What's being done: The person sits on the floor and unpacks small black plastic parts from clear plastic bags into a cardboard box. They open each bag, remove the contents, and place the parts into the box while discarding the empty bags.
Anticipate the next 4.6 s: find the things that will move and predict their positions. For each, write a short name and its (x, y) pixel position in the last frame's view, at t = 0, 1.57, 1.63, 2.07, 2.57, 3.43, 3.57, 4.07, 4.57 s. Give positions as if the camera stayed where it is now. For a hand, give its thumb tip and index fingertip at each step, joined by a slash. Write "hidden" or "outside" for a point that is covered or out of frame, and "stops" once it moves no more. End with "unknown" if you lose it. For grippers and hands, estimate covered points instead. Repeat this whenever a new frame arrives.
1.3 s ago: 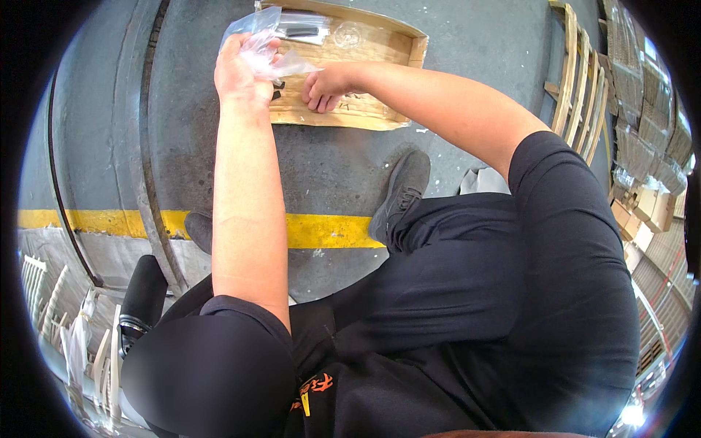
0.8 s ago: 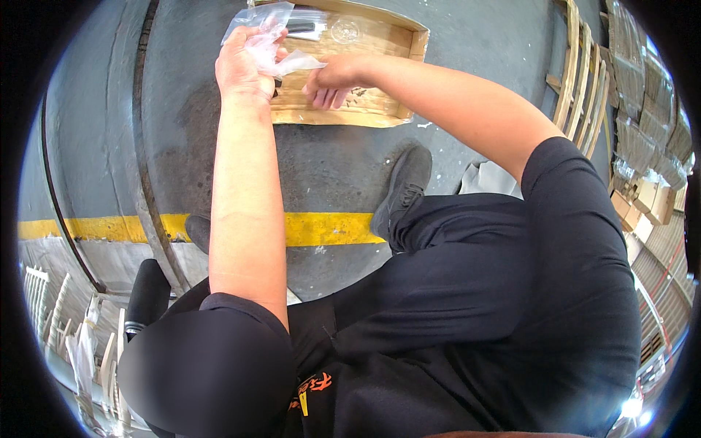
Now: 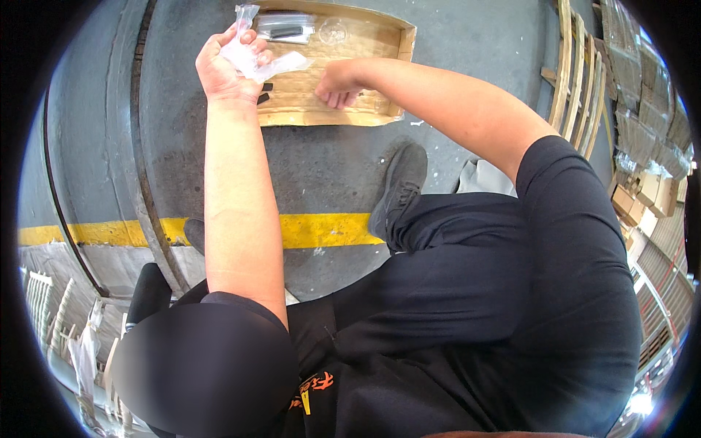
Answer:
crumpled wad of empty clear plastic bags: (250, 57) (279, 71) (278, 70) (276, 69) (291, 54) (323, 48) (321, 47) (327, 42) (316, 43)
stack of clear plastic bags containing black parts: (286, 27) (277, 28) (277, 28) (276, 18) outside (380, 9) (378, 7) (373, 11) outside
left hand: (234, 29)/(246, 21) (267, 35)/(271, 38) (272, 34)/(276, 35) (270, 35)/(272, 33) (298, 6)/(300, 3) (343, 6)/(338, 4) (341, 2)/(338, 3) (350, 1)/outside (343, 1)/outside
right hand: (316, 96)/(325, 103) (292, 22)/(293, 23) (288, 24)/(290, 25) (288, 10)/(284, 13) outside outside outside outside outside

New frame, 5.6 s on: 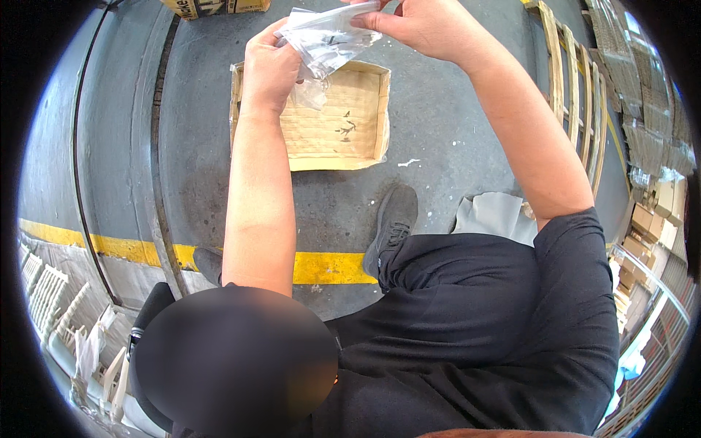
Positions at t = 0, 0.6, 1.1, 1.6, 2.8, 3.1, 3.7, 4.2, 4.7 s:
crumpled wad of empty clear plastic bags: (309, 90) (306, 86) (296, 81) (296, 84) (336, 70) (297, 88) (305, 76) (304, 84) (241, 50)
stack of clear plastic bags containing black parts: (329, 38) (351, 23) (336, 29) (337, 44) (342, 17) (339, 26) (334, 20) (332, 43) outside
left hand: (306, 34)/(312, 22) (324, 31)/(328, 25) (305, 38)/(313, 34) (309, 35)/(315, 37) (345, 20)/(339, 6) (305, 26)/(316, 24) (313, 21)/(317, 13) (324, 36)/(326, 23) (206, 27)/(233, 3)
right hand: (365, 13)/outside outside (367, 11)/outside (346, 33)/(341, 12) outside/(360, 3) outside outside (338, 20)/(339, 19) outside

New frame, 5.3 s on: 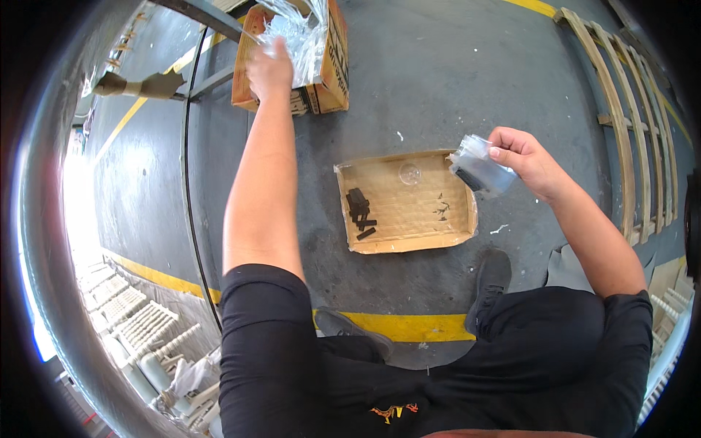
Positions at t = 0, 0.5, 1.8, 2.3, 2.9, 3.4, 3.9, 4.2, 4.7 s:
stack of clear plastic bags containing black parts: (482, 166) (430, 160) (378, 204) (375, 194) (372, 201) (362, 207) (342, 238) (345, 247) (349, 234)
left hand: (264, 40)/(247, 49) (369, 151)/(355, 124) (361, 214)/(363, 205) (353, 211)/(351, 183) (354, 208)/(353, 192) (348, 205)/(346, 192) (302, 223)/(312, 217) (307, 224)/(322, 222) (323, 224)/(337, 212)
right hand: (485, 149)/(489, 157) (436, 147)/(442, 154) (389, 175)/(400, 173) (365, 196)/(380, 189) (371, 190)/(386, 184) (373, 194)/(386, 181) (357, 226)/(352, 214) (354, 228)/(354, 215) (360, 217)/(364, 206)

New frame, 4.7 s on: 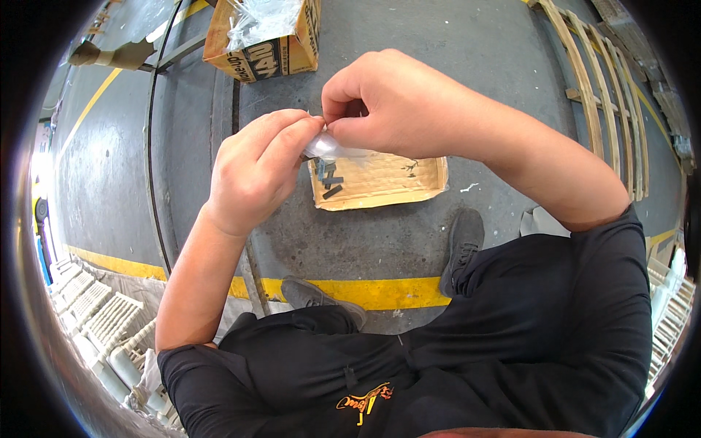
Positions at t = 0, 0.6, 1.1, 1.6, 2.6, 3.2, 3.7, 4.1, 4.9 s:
stack of clear plastic bags containing black parts: (326, 148) (326, 144) (335, 143) (315, 132) (295, 174) (261, 171) (316, 152) (409, 126) (411, 120)
left hand: (299, 141)/(316, 118) (315, 134)/(320, 124) (308, 131)/(311, 124) (285, 126)/(286, 124) (281, 150)/(289, 151) (240, 155)/(247, 152) (311, 136)/(319, 132) (401, 118)/(401, 113) (417, 170)/(415, 146)
right hand: (339, 127)/(343, 122) (336, 125)/(344, 117) (339, 119)/(344, 119) (305, 105)/(309, 112) (317, 152)/(312, 146) outside (333, 160)/(317, 118) (415, 123)/(409, 120) (426, 112)/(418, 97)

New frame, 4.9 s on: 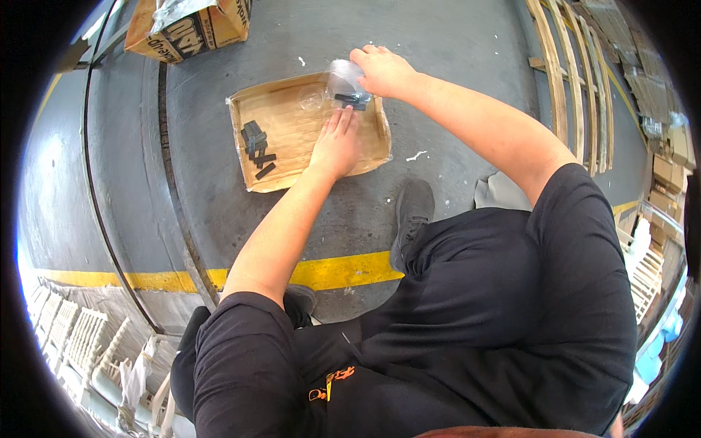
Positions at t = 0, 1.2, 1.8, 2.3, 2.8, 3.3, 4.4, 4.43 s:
small clear plastic bag: hidden hidden hidden hidden hidden (343, 95) (281, 150) (281, 151)
left hand: (355, 139)/(353, 113) (345, 150)/(348, 136) (333, 110)/(330, 109) (321, 101)/(320, 102) (329, 87)/(328, 72) (332, 88)/(331, 89) (272, 140)/(275, 131) (271, 140)/(275, 131)
right hand: (364, 75)/(356, 59) (362, 76)/(354, 57) (364, 61)/(367, 44) (362, 67)/(362, 47) (386, 64)/(385, 46) (394, 48)/(391, 36) (283, 151)/(290, 149) (284, 152)/(290, 150)

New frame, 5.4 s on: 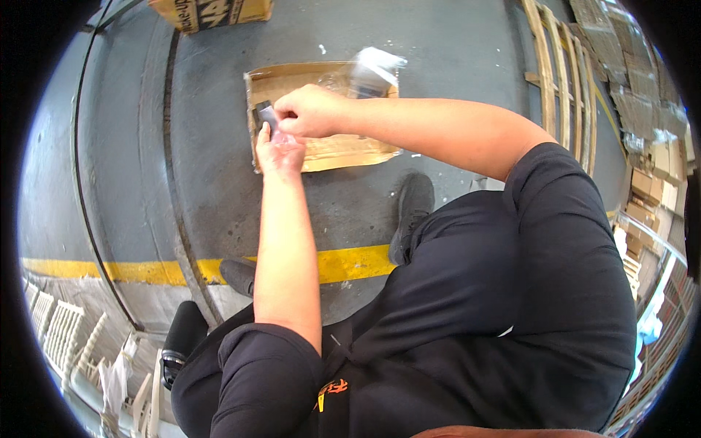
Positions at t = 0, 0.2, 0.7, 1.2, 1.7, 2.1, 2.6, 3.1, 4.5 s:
small clear plastic bag: (279, 131) (280, 138) (302, 133) (316, 122) (332, 108) (310, 144) (299, 147) (299, 143) (311, 148)
small clear plastic bag: hidden hidden hidden hidden (343, 64) (294, 96) (276, 114) (290, 131) (307, 133)
small black rectangular plastic part: hidden hidden hidden hidden (361, 84) (313, 104) (278, 111) hidden hidden
left hand: (256, 123)/(271, 113) (259, 127)/(264, 120) (284, 98)/(302, 112) (352, 79)/(346, 54) (348, 70)/(348, 71) (297, 97)/(306, 100) (274, 115)/(285, 113) (291, 122)/(292, 113) (307, 108)/(308, 109)
right hand: (275, 126)/(279, 122) (323, 95)/(334, 86) (388, 74)/(386, 75) (385, 79)/(375, 76) (347, 50)/(355, 55) (312, 98)/(316, 100) (289, 101)/(293, 105) (367, 92)/(371, 71) (371, 90)/(370, 90)

